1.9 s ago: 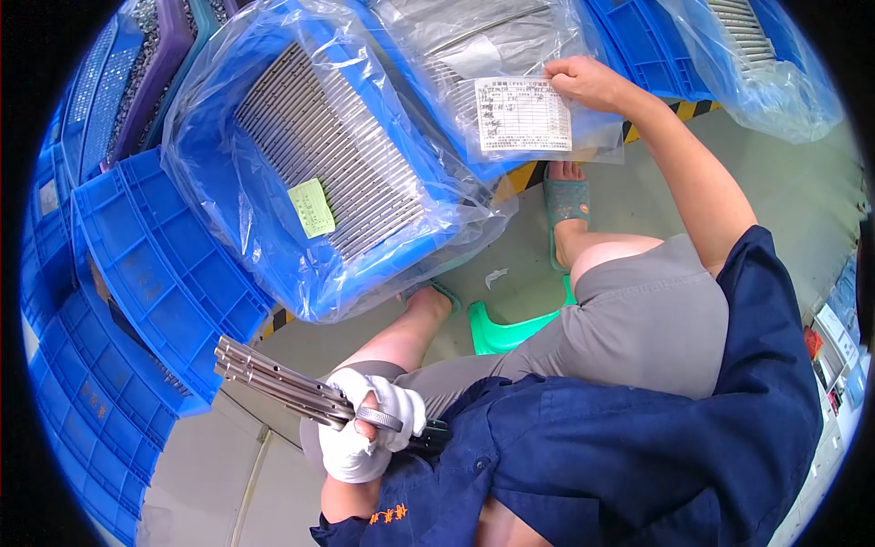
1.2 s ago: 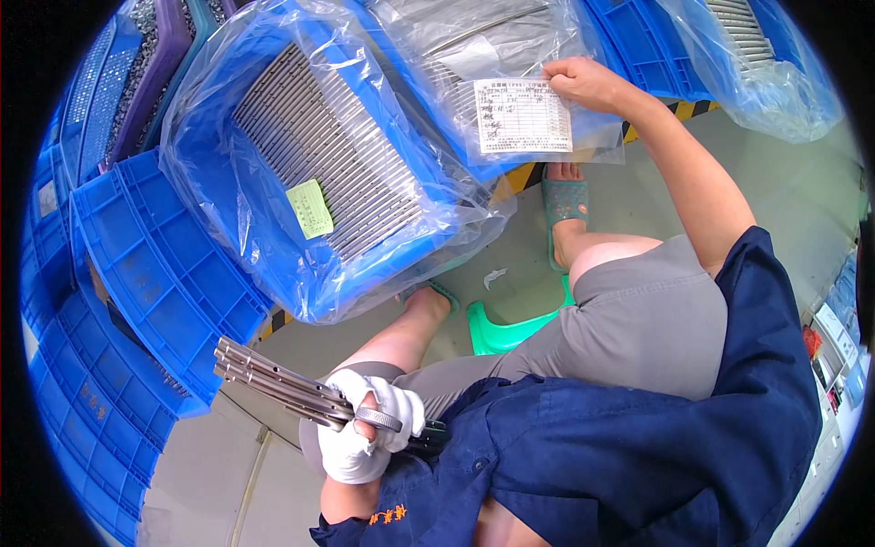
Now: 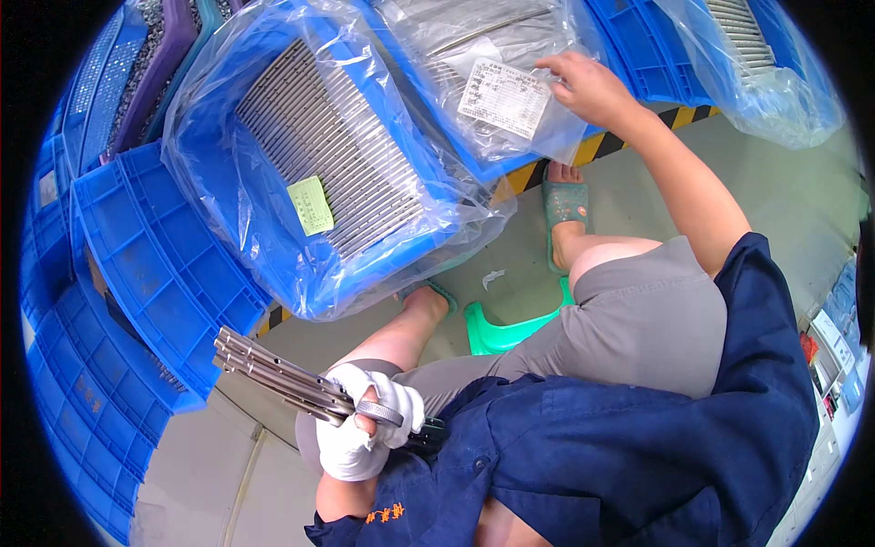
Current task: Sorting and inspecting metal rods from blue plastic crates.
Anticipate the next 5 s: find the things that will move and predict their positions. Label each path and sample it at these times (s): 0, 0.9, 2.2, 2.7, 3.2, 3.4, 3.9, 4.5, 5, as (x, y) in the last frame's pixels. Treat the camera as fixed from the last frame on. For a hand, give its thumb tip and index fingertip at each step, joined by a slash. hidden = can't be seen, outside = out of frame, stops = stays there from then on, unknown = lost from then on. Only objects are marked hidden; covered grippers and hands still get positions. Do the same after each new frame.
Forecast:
bundle of metal rods: (320, 395) (320, 393) (324, 387) stops
round metal ring gauge: (379, 413) (376, 412) (381, 404) stops
white paper form in clear plastic bag: (505, 97) (505, 101) (495, 48) (508, 57) (522, 67) (480, 31) (512, 73) stops
left hand: (363, 424)/(365, 400) (360, 425)/(364, 396) (366, 413)/(368, 398) (365, 411)/(371, 391) stops
right hand: (560, 81)/(542, 62) (528, 109)/(519, 91) (518, 46)/(514, 44) outside (522, 44)/(515, 40) (493, 10)/(484, 4) (534, 58)/(513, 49) stops

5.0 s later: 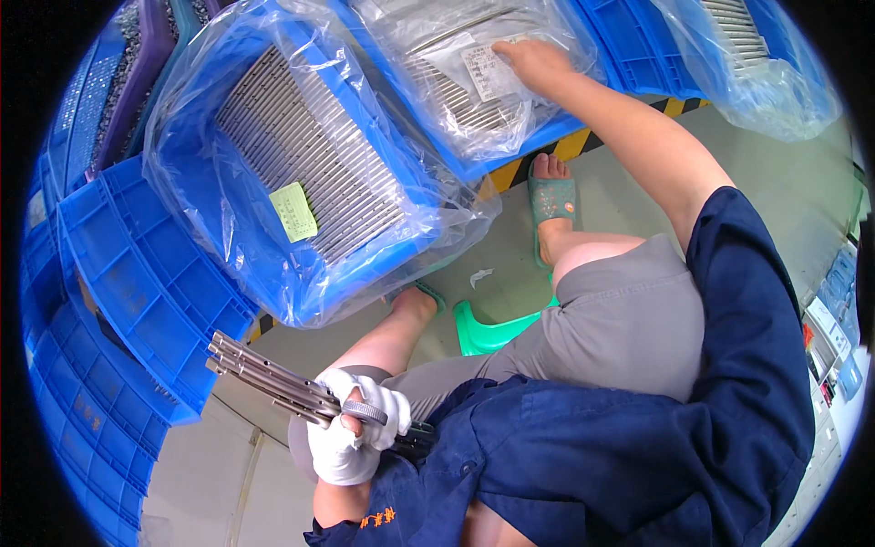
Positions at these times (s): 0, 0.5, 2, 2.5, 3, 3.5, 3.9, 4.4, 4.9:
bundle of metal rods: (312, 399) (313, 403) hidden (335, 418) (330, 437) (311, 438) (347, 439) (427, 450) (439, 441)
round metal ring gauge: (364, 413) (364, 414) hidden (369, 401) (366, 413) (320, 408) hidden hidden hidden
right hand: (514, 58)/(496, 46) (524, 56)/(506, 41) (536, 160)/(538, 151) (539, 162)/(542, 151) (512, 412)/(479, 330) (328, 424)/(301, 387) (320, 325)/(355, 327) (351, 422)/(395, 407) (398, 467)/(409, 439)

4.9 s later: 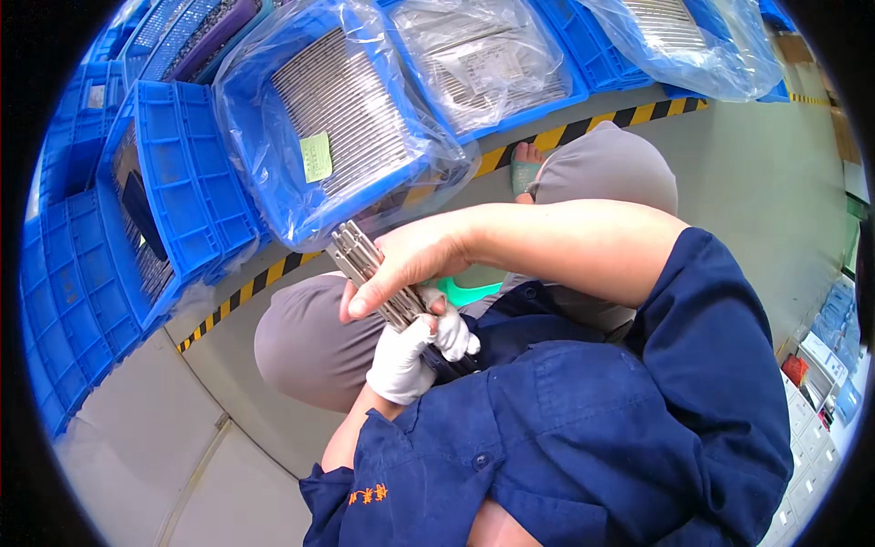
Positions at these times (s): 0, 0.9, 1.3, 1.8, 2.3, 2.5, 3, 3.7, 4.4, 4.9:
bundle of metal rods: (399, 297) (377, 226) (370, 251) (362, 256) (295, 182) (260, 181) (263, 172) (270, 157) (265, 157) (261, 164)
white paper form in clear plastic bag: (492, 66) (492, 66) (492, 66) (492, 66) (492, 66) (492, 66) (487, 70) (569, 56) (531, 121) (521, 131)
left hand: (429, 317)/(441, 308) (349, 275)/(382, 250) (401, 322)/(456, 281) (391, 327)/(444, 292) (321, 210)/(344, 203) (288, 218)/(310, 193) (293, 211)/(313, 200) (299, 209)/(321, 192) (300, 213)/(324, 201) (298, 219)/(321, 209)
right hand: (352, 309)/(370, 312) (328, 209)/(342, 207) (320, 245)/(322, 247) (299, 244)/(303, 249) (293, 130)/(321, 124) outside/(409, 5) (508, 65)/(488, 47) (587, 62)/(593, 32) (534, 109)/(538, 117) (530, 122)/(532, 116)

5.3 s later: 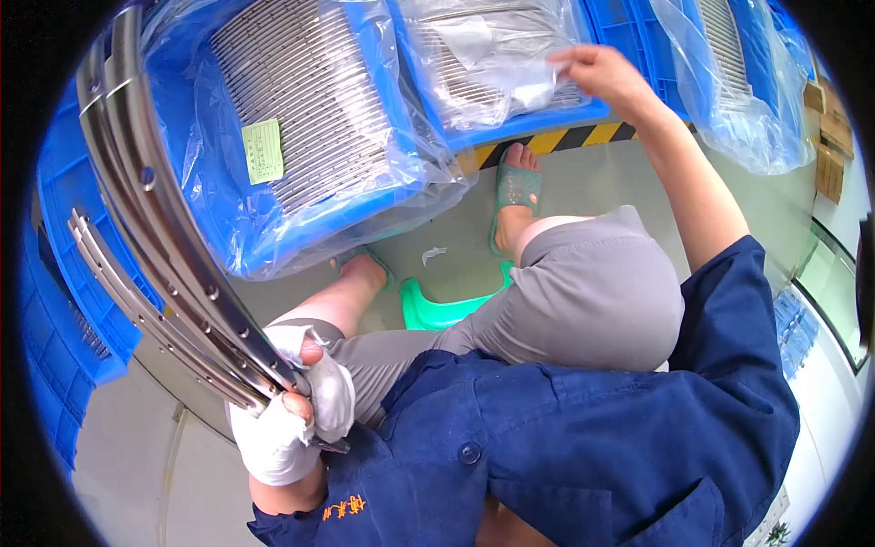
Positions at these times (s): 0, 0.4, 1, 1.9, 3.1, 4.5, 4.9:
bundle of metal rods: (195, 280) (212, 272) (217, 331) (189, 377) (61, 280) (95, 398) (236, 342)
round metal ring gauge: hidden hidden hidden hidden (72, 244) (310, 103) outside
white paper form in clear plastic bag: (535, 90) (561, 108) (538, 110) (554, 129) stops
left hand: (297, 406)/(306, 343) (303, 398)/(315, 336) (289, 400)/(303, 342) (289, 418)/(303, 396) (64, 267)/(70, 255) (141, 432)/(126, 388) (348, 416)/(351, 363)
right hand: (569, 72)/(547, 60) (554, 129)/(547, 115) (530, 135)/(519, 103) (411, 89)/(298, 29) (69, 259)/(74, 253) (308, 112)/(276, 75) outside

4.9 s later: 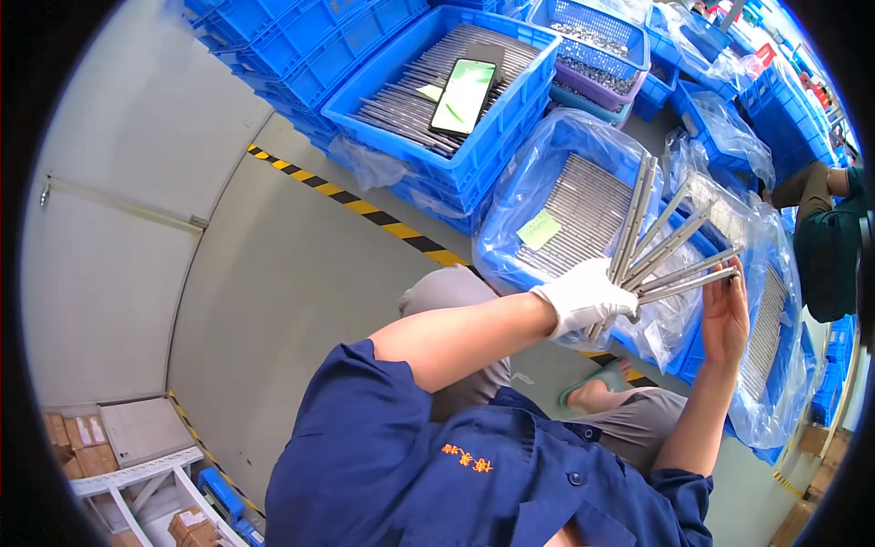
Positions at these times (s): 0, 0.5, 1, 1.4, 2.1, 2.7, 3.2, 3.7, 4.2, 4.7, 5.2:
bundle of metal rods: (647, 263) (657, 262) (638, 259) (601, 260) (601, 278) (604, 292) (603, 289) (599, 274) (606, 271) (605, 266) (610, 302)
round metal ring gauge: (730, 271) (738, 272) (716, 268) (723, 290) (710, 277) (695, 292) (705, 285) (683, 277) (678, 267) (674, 271) (693, 286)
left hand: (639, 308)/(633, 306) (646, 310)/(639, 306) (620, 299)/(615, 293) (584, 295)/(578, 297) (587, 310)/(580, 310) (591, 328)/(584, 328) (592, 325)/(584, 326) (580, 305)/(568, 302) (585, 304)/(575, 299) (588, 303)/(575, 298) (589, 333)/(579, 329)
right hand: (739, 282)/(733, 254) (746, 285)/(741, 260) (716, 282)/(717, 255) (719, 300)/(718, 270) (713, 286)/(707, 263) (686, 309)/(682, 277) (707, 284)/(712, 256) (687, 278)/(678, 259) (675, 275)/(677, 255) (677, 281)/(674, 254) (693, 297)/(686, 272)

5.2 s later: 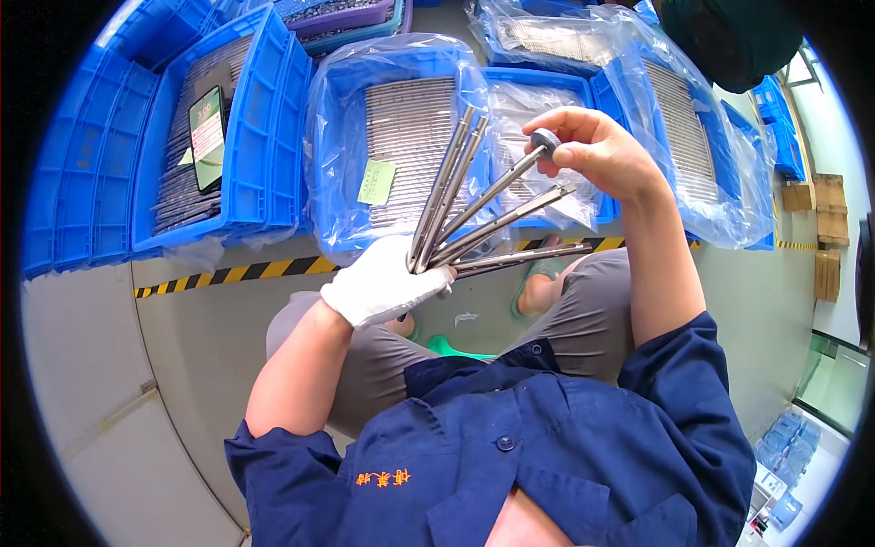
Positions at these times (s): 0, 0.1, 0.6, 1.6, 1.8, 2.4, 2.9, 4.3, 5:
bundle of metal rods: (458, 223) (456, 227) (460, 226) (494, 287) (495, 294) (496, 270) (465, 261) (406, 170) (409, 179)
round metal ring gauge: (544, 144) (542, 146) (527, 162) (540, 168) (542, 160) (615, 91) hidden hidden (544, 112)
left hand: (451, 275)/(445, 272) (451, 277)/(445, 274) (452, 281)/(446, 274) (468, 313)/(482, 294) (481, 328)/(499, 303) (483, 317)/(498, 270) (480, 265)/(484, 290) (420, 215)/(429, 225) (422, 231)/(424, 235)
right hand: (550, 157)/(525, 132) (546, 168)/(526, 136) (533, 179)/(516, 153) (545, 185)/(524, 162) (553, 176)/(522, 153) (610, 97)/(598, 84) (464, 247)/(450, 240) (502, 195)/(469, 173) (546, 118)/(530, 86)

